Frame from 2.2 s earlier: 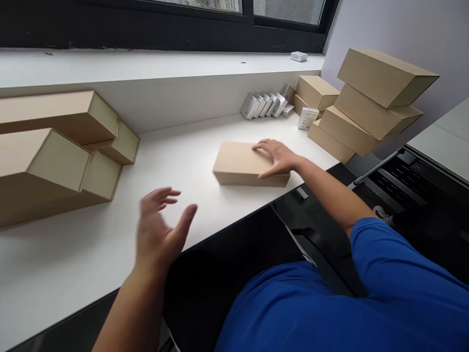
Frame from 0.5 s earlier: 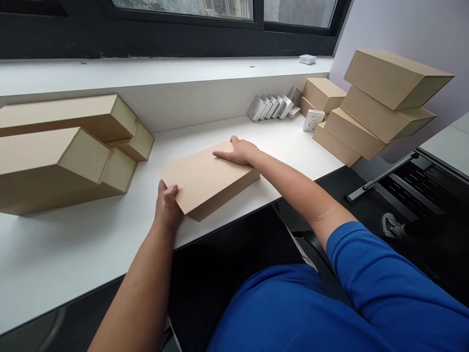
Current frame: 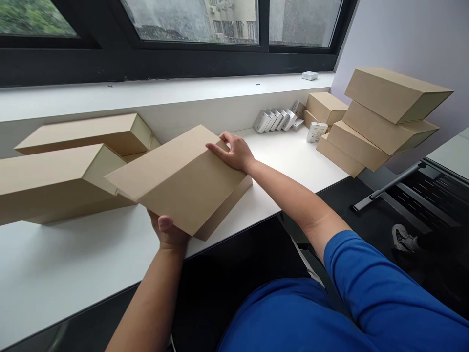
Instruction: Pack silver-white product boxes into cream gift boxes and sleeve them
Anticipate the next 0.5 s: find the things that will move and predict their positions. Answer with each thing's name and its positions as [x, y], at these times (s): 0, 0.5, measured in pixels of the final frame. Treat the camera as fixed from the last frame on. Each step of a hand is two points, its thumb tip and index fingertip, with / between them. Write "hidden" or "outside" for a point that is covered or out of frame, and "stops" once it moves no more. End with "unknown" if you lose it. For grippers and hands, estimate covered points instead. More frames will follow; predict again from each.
cream gift box with hinged lid: [192, 186] [221, 202]
right hand: [203, 143]/[219, 147] [281, 139]/[284, 163]

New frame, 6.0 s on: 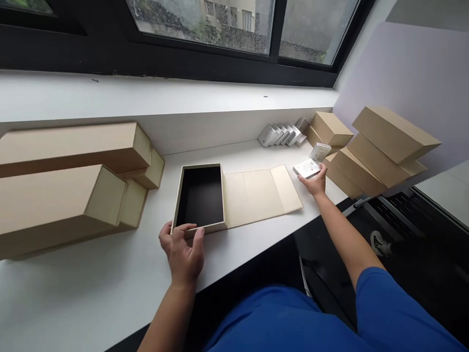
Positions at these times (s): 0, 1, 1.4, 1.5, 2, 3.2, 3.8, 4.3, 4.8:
cream gift box with hinged lid: [213, 198] [214, 194] [214, 196] [215, 196] [238, 201] stops
silver-white product box: [306, 169] [295, 149] stops
stack of silver-white product boxes: [278, 135] [278, 135] [278, 135] [278, 135] [276, 135] [241, 190] [222, 197] [224, 199] [219, 193]
left hand: [202, 229]/[196, 227] [200, 229]/[185, 224] [198, 231]/[184, 227] [198, 232]/[185, 227] [207, 237]/[205, 236] [215, 233]/[209, 223] [228, 237]/[222, 223] [233, 243]/[227, 227] [232, 244]/[226, 228]
right hand: [298, 176]/[317, 164] [290, 155]/[303, 147] [275, 146]/[283, 138] [268, 140]/[282, 134] [264, 137]/[281, 141] [239, 174]/[238, 179] [221, 190]/[227, 183] [233, 220]/[216, 191] [236, 178]/[231, 157]

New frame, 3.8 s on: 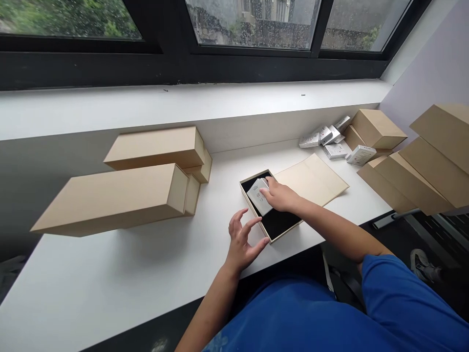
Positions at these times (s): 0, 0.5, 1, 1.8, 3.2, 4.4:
cream gift box with hinged lid: [277, 204] [278, 205] [278, 203] [278, 203] [276, 206] [268, 194]
silver-white product box: [309, 141] [309, 141] [309, 141] hidden [227, 168] hidden
silver-white product box: [325, 135] [325, 135] [325, 135] hidden [233, 145] [259, 203]
left hand: [265, 234]/[260, 220] [270, 240]/[265, 225] [268, 241]/[264, 225] [270, 245]/[263, 227] [278, 252]/[266, 222] [284, 232]/[262, 192]
right hand: [261, 189]/[264, 182] [269, 218]/[255, 190] [275, 179]/[270, 158] unknown

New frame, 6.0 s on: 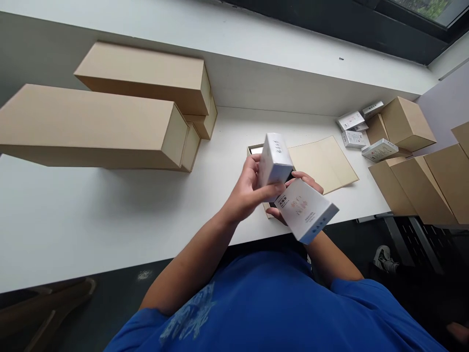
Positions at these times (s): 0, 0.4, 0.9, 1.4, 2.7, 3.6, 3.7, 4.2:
silver-white product box: [306, 210] [336, 198] [321, 195] [307, 191] [305, 204] [296, 202] [291, 204] [288, 200]
silver-white product box: [275, 161] [259, 165] [290, 217] [281, 191] [294, 201] [293, 200] [289, 202] [288, 197]
left hand: [282, 190]/[271, 161] [259, 198]/[261, 158] [291, 244]/[296, 195] [290, 211]/[289, 175] [299, 218]/[312, 188] [287, 208]/[310, 208] [284, 206]/[303, 204] [278, 203]/[293, 198]
right hand: [270, 211]/[297, 177] [302, 211]/[311, 168] unknown

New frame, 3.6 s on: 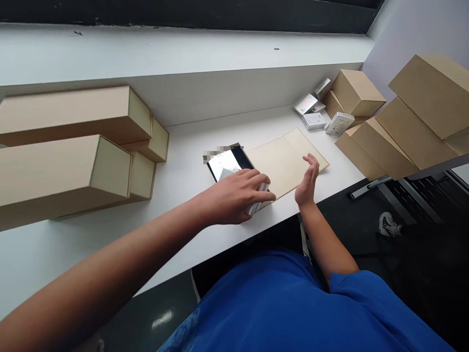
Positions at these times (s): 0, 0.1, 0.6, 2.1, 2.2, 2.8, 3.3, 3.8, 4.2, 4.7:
cream gift box with hinged lid: [245, 170] [245, 170] [245, 170] [244, 182] [242, 183] [243, 185] [245, 187] [250, 196] [251, 204] [244, 191]
stack of silver-white product boxes: [224, 164] [224, 164] [224, 164] [224, 164] [224, 164] [224, 164] [224, 164] [223, 188] [217, 201] [213, 201]
silver-white product box: [252, 198] [250, 201] [248, 195] [249, 203] [243, 198] [249, 200] [253, 200] [258, 215] [258, 225] [259, 212]
left hand: [248, 207]/[272, 200] [246, 205]/[266, 198] [239, 205]/[254, 195] [240, 211]/[264, 195] [240, 212]/[253, 183] [256, 203]/[244, 181] [264, 202]/[246, 186] [260, 237]/[254, 194] [262, 263]/[258, 207] [285, 229]/[270, 202]
right hand: [310, 170]/[302, 160] [315, 167]/[306, 162] [309, 166]/[306, 163] [301, 167]/[316, 163] [301, 167]/[315, 163] [300, 167]/[315, 162] [303, 166]/[319, 163] [312, 165]/[323, 161] [290, 178]/[290, 170] [287, 177]/[283, 170]

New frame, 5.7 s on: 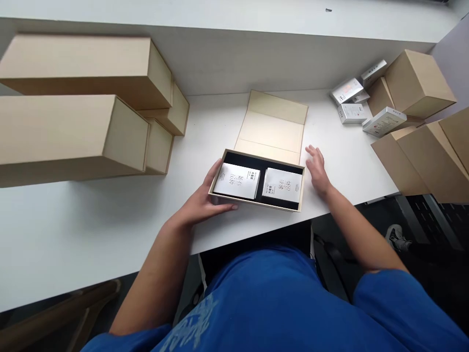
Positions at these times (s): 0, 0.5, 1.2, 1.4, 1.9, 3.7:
cream gift box with hinged lid: [259, 178] [262, 172] [256, 173] [254, 173] [248, 179] [244, 190]
silver-white product box: [346, 91] [346, 91] [346, 91] [346, 91] [346, 91] [337, 86]
left hand: [237, 208]/[223, 160] [236, 201]/[220, 161] [168, 164]/[171, 163] [214, 171]/[210, 167] [207, 168]/[207, 171] [200, 165]/[198, 172]
right hand: [305, 158]/[304, 147] [285, 117]/[288, 111] [347, 140]/[340, 132] [326, 122]/[341, 119] [323, 104]/[348, 101] [341, 76]/[347, 76]

